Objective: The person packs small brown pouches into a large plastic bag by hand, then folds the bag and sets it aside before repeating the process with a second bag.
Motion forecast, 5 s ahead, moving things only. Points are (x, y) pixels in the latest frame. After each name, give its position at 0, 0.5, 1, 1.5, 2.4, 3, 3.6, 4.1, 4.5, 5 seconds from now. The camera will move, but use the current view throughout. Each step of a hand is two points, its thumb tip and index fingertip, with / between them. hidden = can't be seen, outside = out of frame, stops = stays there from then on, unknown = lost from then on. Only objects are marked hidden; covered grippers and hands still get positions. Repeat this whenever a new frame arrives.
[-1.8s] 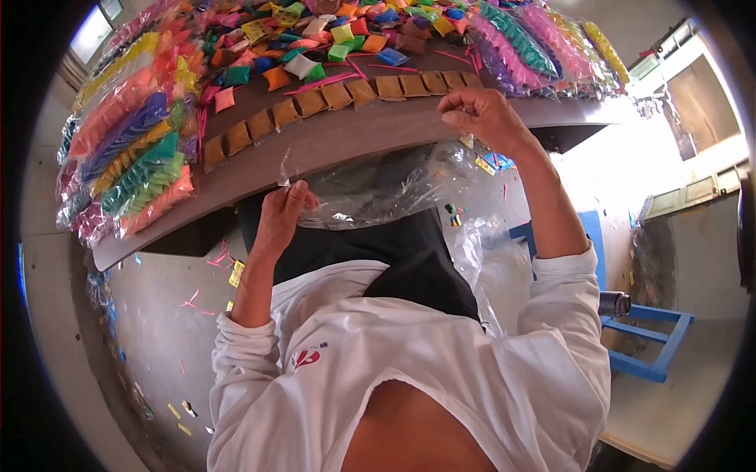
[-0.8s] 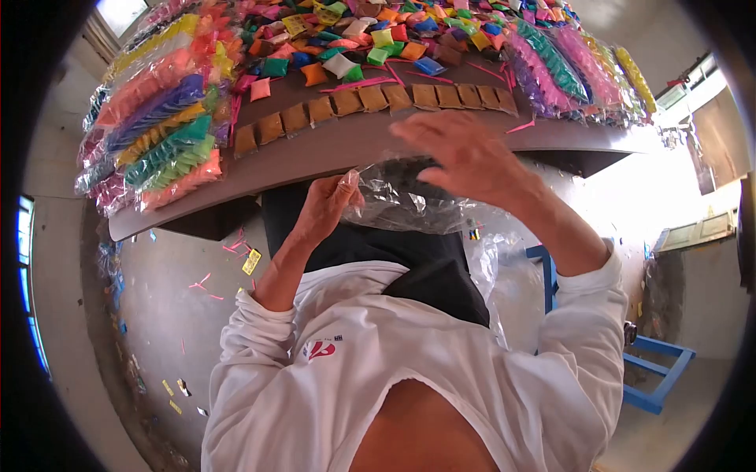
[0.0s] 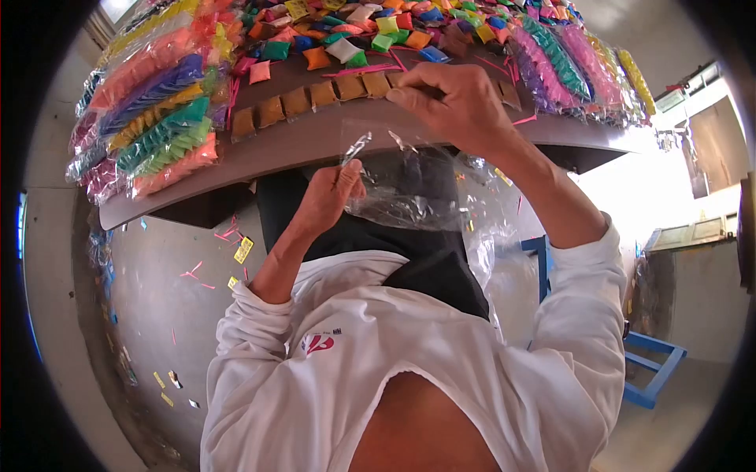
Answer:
clear plastic bag: (408, 183) (395, 164) (395, 164) (385, 176) (389, 167) (431, 143) (393, 100) (377, 110) (383, 124) (385, 106)
left hand: (357, 161)/(354, 193) (354, 150)/(354, 176) (356, 148)/(360, 169) (331, 144)/(342, 165) (341, 151)/(345, 172) (370, 108)/(375, 137) (335, 114)/(335, 125) (321, 115)/(325, 121) (324, 117)/(327, 122) (326, 120)/(326, 123)
right hand: (392, 102)/(403, 101) (369, 224)/(370, 198) (367, 210)/(361, 195) (367, 225)/(360, 208) (360, 222)/(357, 209) (390, 199)/(386, 181) (348, 159)/(344, 153) (357, 165)/(358, 146) (401, 157)/(404, 135) (354, 158)/(355, 143)

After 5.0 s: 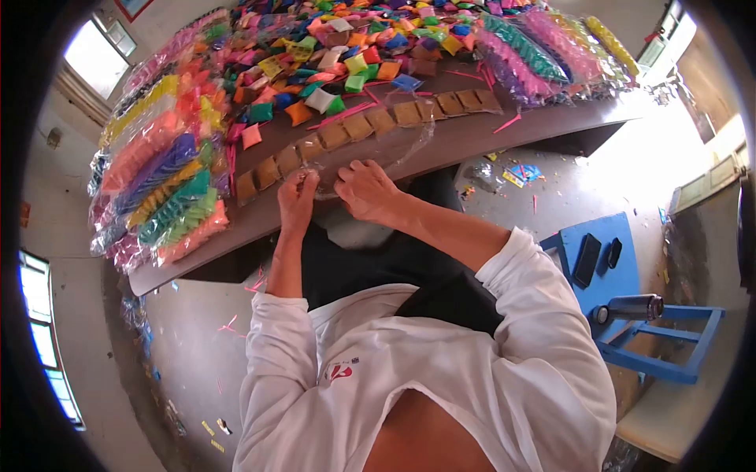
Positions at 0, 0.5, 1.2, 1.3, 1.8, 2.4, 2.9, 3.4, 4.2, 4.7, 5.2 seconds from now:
clear plastic bag: (366, 147) (376, 166) (374, 162) (374, 162) (371, 159) (368, 157) (363, 158) (353, 146) (358, 148) (374, 157) (364, 163)
small brown pouch: (488, 101) (488, 101) (488, 101) (488, 101) (471, 97) (467, 96) (388, 175) (318, 167) (320, 179) (317, 185) (312, 186)
small brown pouch: (470, 101) (470, 101) (470, 101) (470, 101) (470, 101) (466, 101) (390, 182) (319, 171) (320, 184) hidden hidden
left hand: (315, 174)/(316, 176) (312, 174)/(316, 174) (307, 170)/(315, 176) (308, 172)/(315, 178) (308, 169)/(315, 182) (307, 171)/(315, 181) (304, 170)/(314, 185) (302, 173)/(312, 185) (296, 171)/(313, 180) (297, 170)/(311, 183) (289, 170)/(310, 178)
right hand: (349, 203)/(347, 188) (421, 217)/(417, 211) (491, 103)/(481, 86) (494, 103)/(482, 88) (483, 96)/(470, 78) (476, 92)/(476, 80) (404, 165)/(397, 159) (328, 164)/(340, 156) (320, 180)/(334, 167) (315, 192)/(328, 180) (318, 198)/(317, 182)

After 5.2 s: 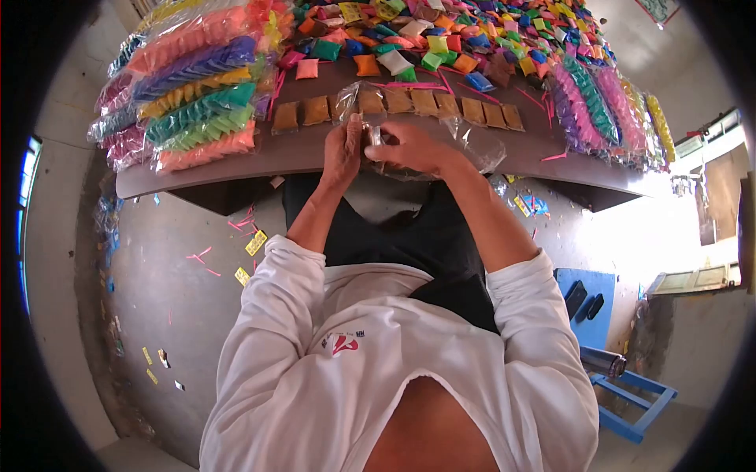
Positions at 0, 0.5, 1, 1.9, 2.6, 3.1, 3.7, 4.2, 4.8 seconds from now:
small brown pouch: (513, 118) (513, 118) (513, 118) (513, 117) (508, 112) (513, 104) (486, 105) (516, 125) (529, 115)
small brown pouch: (494, 114) (494, 114) (494, 114) (494, 114) (494, 114) (494, 114) (494, 114) (514, 129) (526, 119)
left hand: (355, 115)/(367, 132) (363, 115)/(369, 136) (367, 118)/(373, 131) (374, 125)/(372, 138) stops
right hand: (373, 154)/(373, 138) (375, 159)/(384, 137) (375, 165)/(387, 147) (525, 127)/(526, 110) (518, 126)/(521, 103) (521, 111)/(519, 96) (492, 118)/(490, 96) (517, 115)/(522, 121) (527, 114)/(535, 107)

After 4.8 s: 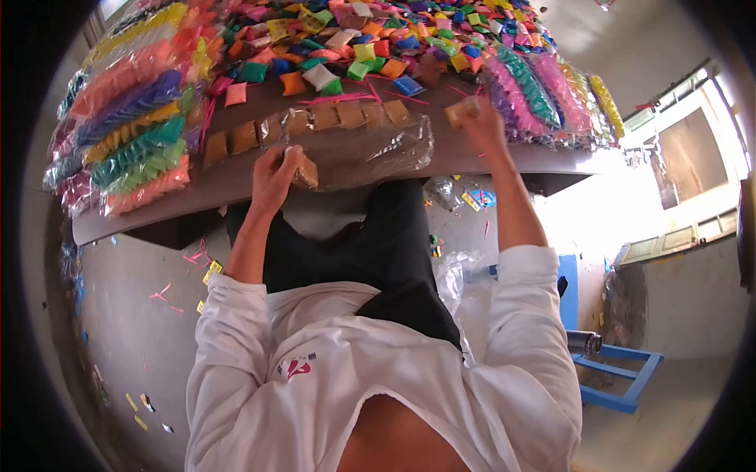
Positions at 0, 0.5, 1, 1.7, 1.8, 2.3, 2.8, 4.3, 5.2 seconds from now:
clear plastic bag: (360, 151) (360, 147) (361, 147) (363, 146) (364, 146) (361, 149) (360, 148) (352, 143) (344, 138)
small brown pouch: (462, 112) (341, 151) (329, 159) (331, 162) (331, 162) (330, 167) (330, 165) stops
small brown pouch: (457, 117) (328, 163) (313, 165) (314, 165) (315, 165) (316, 166) (316, 163) (317, 158) (314, 156)
small brown pouch: (398, 113) (398, 113) (398, 113) (398, 113) (398, 113) (398, 113) (402, 113) (378, 111) (358, 125)
small brown pouch: (374, 114) (374, 114) (374, 114) (374, 114) (374, 114) (374, 114) (374, 114) (373, 113) (350, 136)
right hand: (458, 112)/(467, 104) (330, 154)/(344, 130) (326, 175)/(335, 136) (337, 174)/(338, 159) (337, 177)/(337, 160) (433, 93)/(429, 81) (406, 129)/(396, 98) (382, 122)/(368, 95) (351, 140)/(350, 120)

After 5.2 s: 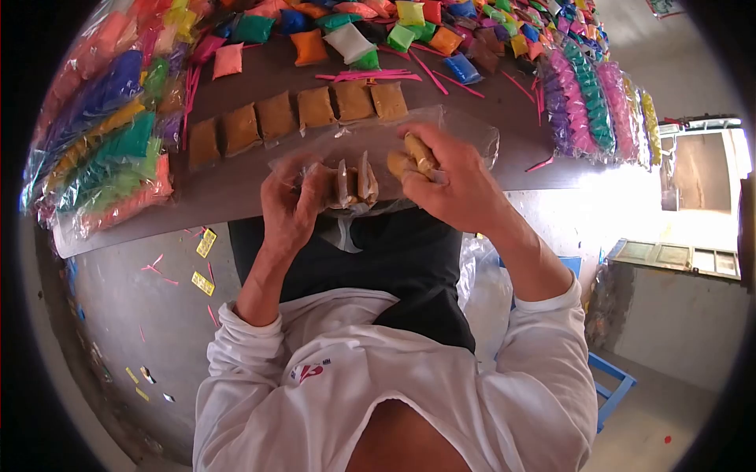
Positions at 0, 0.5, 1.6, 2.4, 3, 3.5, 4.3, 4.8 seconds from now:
clear plastic bag: (390, 156) (386, 159) (377, 143) (402, 143) (382, 153) (384, 148) (379, 154) (387, 154)
small brown pouch: (332, 188) (331, 187) (318, 177) (323, 178) (322, 184) stops
small brown pouch: (369, 181) (368, 180) (360, 164) stops
small brown pouch: (419, 153) (409, 178) (399, 168) (405, 162) (425, 159) stops
small brown pouch: (403, 164) (395, 189) (381, 170) (386, 164) (390, 166) stops
small brown pouch: (389, 100) (389, 100) (389, 100) (389, 100) (389, 102) (374, 88) (351, 112) (365, 65)
small brown pouch: (353, 101) (353, 101) (353, 101) (353, 101) (353, 101) (353, 101) (346, 123) (361, 73)
left hand: (317, 169)/(323, 162) (316, 166)/(322, 161) (302, 157)/(309, 151) (304, 159)/(309, 157) (303, 162)/(307, 164) stops
right hand: (408, 179)/(406, 138) (391, 176)/(397, 174) (386, 161)/(398, 151) (463, 36)/(455, 33) (406, 119)/(378, 78) (384, 77)/(369, 68) (367, 129)/(332, 86) (370, 91)/(357, 63)

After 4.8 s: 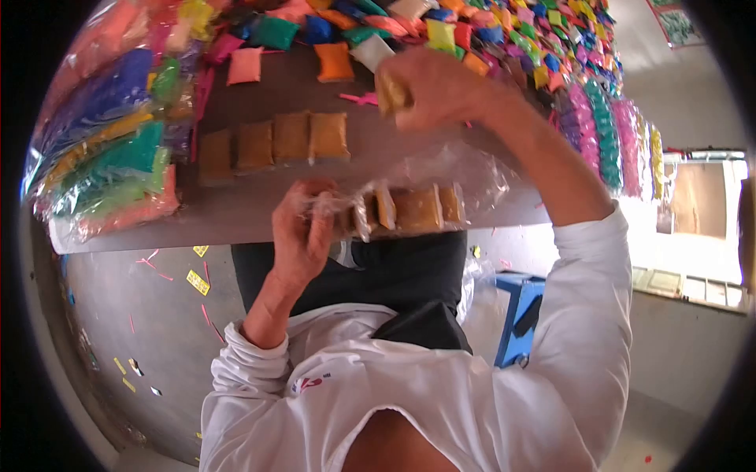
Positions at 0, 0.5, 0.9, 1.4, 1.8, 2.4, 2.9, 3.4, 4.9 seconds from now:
clear plastic bag: (413, 195) (421, 188) (418, 192) (413, 185) (411, 181) (412, 178) (414, 174) (412, 177) (388, 207)
small brown pouch: (451, 204) (454, 202) (447, 201) (421, 204) (418, 202) (417, 207) (418, 209) (417, 215) (408, 213)
small brown pouch: (417, 210) (421, 211) (420, 206) (405, 205) (401, 204) (400, 208) (400, 209) (398, 211) (393, 214)
small brown pouch: (396, 92) (496, 239) (483, 200) (446, 192) (447, 197) (449, 198) (448, 202) (450, 204) (430, 212)
small brown pouch: (389, 99) (469, 245) (464, 201) (437, 195) (432, 195) (428, 192) (430, 201) (429, 204) (427, 208)
right hand: (400, 124)/(388, 90) (484, 271)/(476, 231) (464, 218)/(483, 207) (453, 187)/(438, 191) (436, 192)/(443, 193) (444, 203)/(426, 161) (456, 207)/(429, 177) (457, 219)/(429, 180) (334, 161)/(335, 129)

